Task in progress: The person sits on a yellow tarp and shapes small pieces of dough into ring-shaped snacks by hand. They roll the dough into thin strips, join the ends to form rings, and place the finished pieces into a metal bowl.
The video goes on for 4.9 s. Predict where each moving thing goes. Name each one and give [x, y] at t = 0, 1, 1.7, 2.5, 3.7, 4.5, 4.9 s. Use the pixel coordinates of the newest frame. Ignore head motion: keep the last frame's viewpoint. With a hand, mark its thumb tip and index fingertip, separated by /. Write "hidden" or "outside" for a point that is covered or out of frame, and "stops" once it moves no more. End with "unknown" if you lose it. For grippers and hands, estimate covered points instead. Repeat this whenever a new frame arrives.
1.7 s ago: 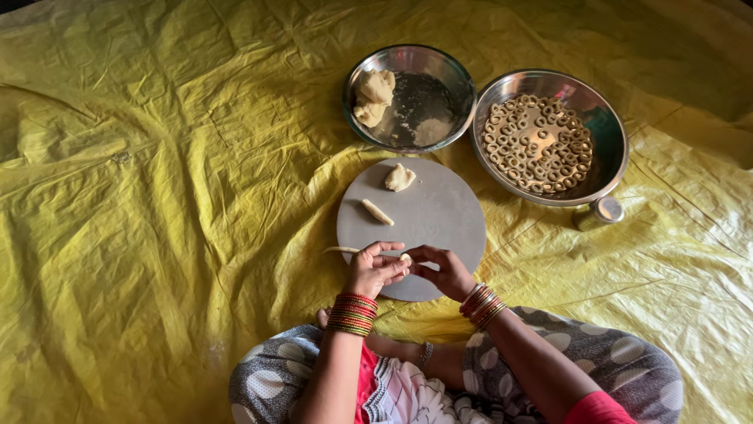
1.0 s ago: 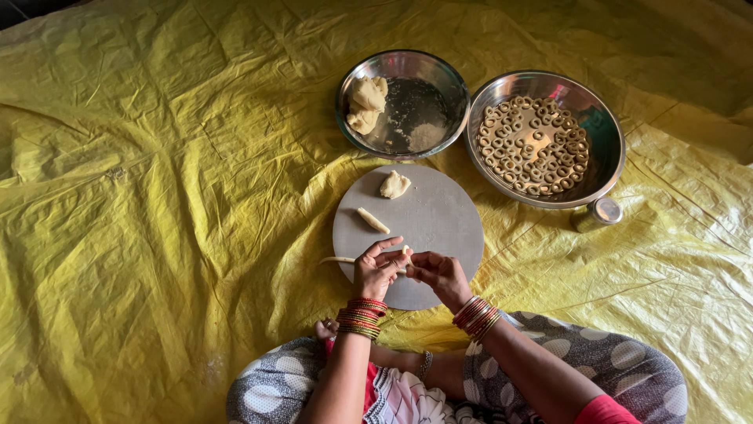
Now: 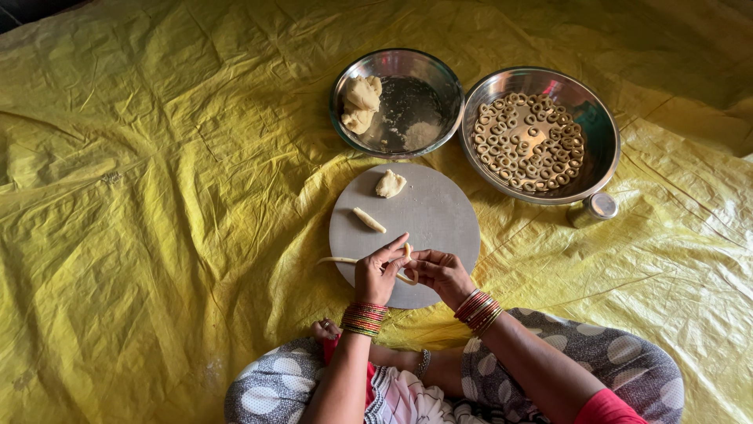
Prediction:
long thin dough strip: [399, 276] [392, 273] [349, 261] stops
small dough ring: hidden [393, 250] [401, 256] [403, 259] stops
left hand: [408, 258]/[406, 232] [393, 258]/[390, 237] [404, 261]/[398, 242] stops
right hand: [416, 261]/[408, 258] [421, 257]/[415, 254] [434, 248]/[436, 236] [415, 260]/[405, 253] [413, 261]/[405, 254] [412, 265]/[407, 254] [412, 261]/[406, 248]

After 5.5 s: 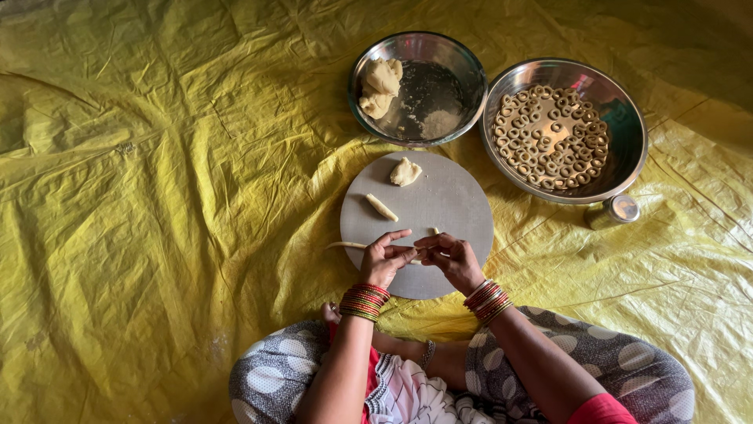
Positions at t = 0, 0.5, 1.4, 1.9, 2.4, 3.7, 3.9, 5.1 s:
left hand: [414, 253]/[410, 234] [414, 256]/[411, 238] [411, 253]/[409, 237] [416, 251]/[410, 234] [410, 237]/[408, 227] [412, 249]/[406, 234] [416, 250]/[408, 234] [403, 241]/[404, 234]

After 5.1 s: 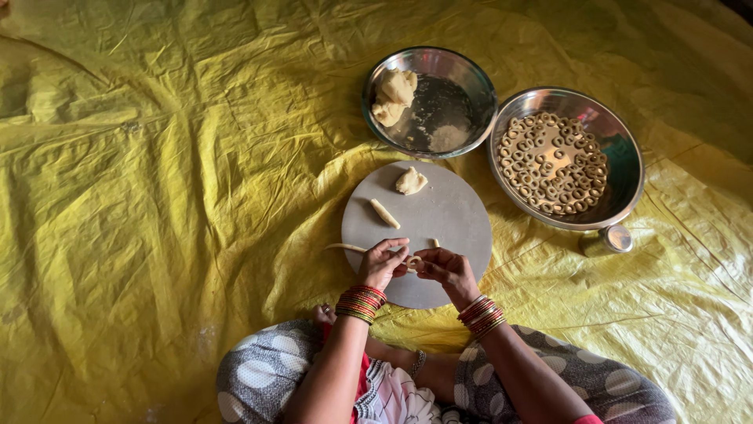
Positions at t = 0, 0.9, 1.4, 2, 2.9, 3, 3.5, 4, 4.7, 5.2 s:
long thin dough strip: [361, 250] [361, 250] [361, 250] [406, 267] [404, 259] [411, 261] [413, 253] [433, 245] [425, 254] [434, 266]
left hand: [406, 250]/[406, 244] [405, 251]/[401, 239] [400, 261]/[396, 247] [402, 260]/[397, 249] [399, 255]/[402, 249] [400, 256]/[403, 247] [416, 253]/[419, 244] [395, 235]/[397, 219] [404, 239]/[406, 228] [410, 245]/[413, 234]
right hand: [423, 264]/[417, 254] [499, 218]/[517, 193] [449, 240]/[458, 224] [430, 251]/[434, 235] [414, 259]/[410, 235] [418, 254]/[414, 231] [406, 274]/[402, 260] [439, 240]/[428, 232] [421, 254]/[415, 245] [426, 248]/[418, 245]

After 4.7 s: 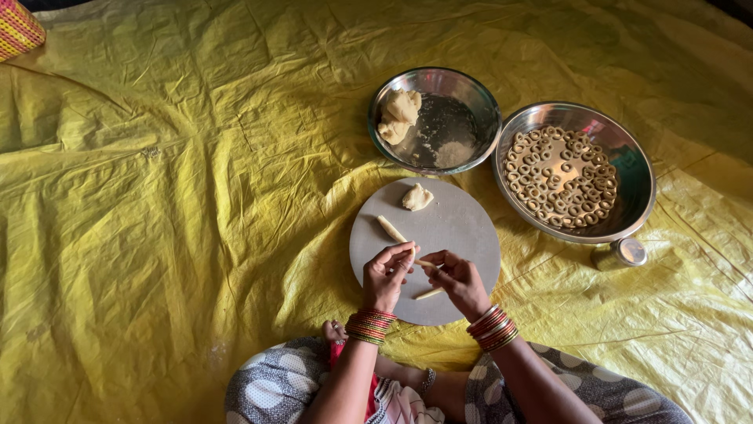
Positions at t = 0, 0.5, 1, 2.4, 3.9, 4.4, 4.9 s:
long thin dough strip: [433, 271] [443, 283] [443, 285] [439, 283] [446, 286] stops
left hand: [412, 256]/[413, 245] [418, 262]/[420, 251] [415, 266]/[418, 248] [414, 266]/[409, 248] [412, 265]/[411, 252] [401, 254]/[402, 248] [410, 273]/[404, 261]
right hand: [429, 271]/[423, 262] [433, 265]/[426, 262] [431, 267]/[425, 262] [432, 270]/[426, 253] [426, 271]/[417, 261] [426, 268]/[420, 259] [496, 227]/[504, 206]

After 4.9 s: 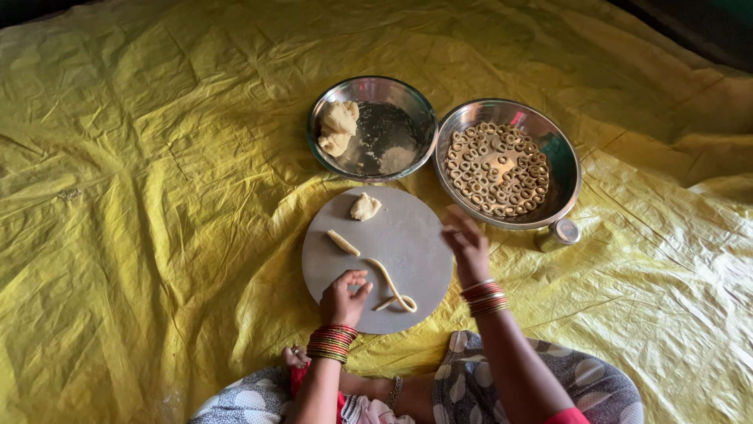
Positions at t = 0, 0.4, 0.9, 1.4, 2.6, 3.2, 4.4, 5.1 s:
left hand: [370, 286]/[363, 275] [372, 293]/[366, 281] [365, 287]/[361, 278] [365, 277]/[372, 275] [367, 275]/[366, 262] [367, 283]/[378, 266] [372, 279]/[371, 272] [359, 274]/[367, 269]
right hand: [445, 228]/[450, 207] [408, 262]/[408, 249] [388, 283]/[391, 275] [393, 278]/[389, 274] [377, 290]/[374, 278] [384, 288]/[380, 288] [387, 282]/[375, 268] [383, 286]/[374, 275]

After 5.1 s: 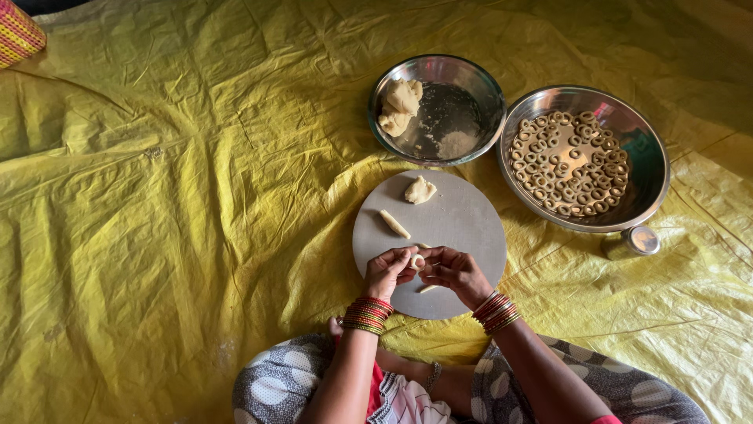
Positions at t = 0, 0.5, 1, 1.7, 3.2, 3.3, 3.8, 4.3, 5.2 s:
left hand: [406, 253]/[414, 250] [417, 262]/[414, 250] [418, 264]/[416, 249] [417, 262]/[412, 243] [418, 262]/[412, 270] [416, 260]/[413, 270] [419, 264]/[418, 263] stops

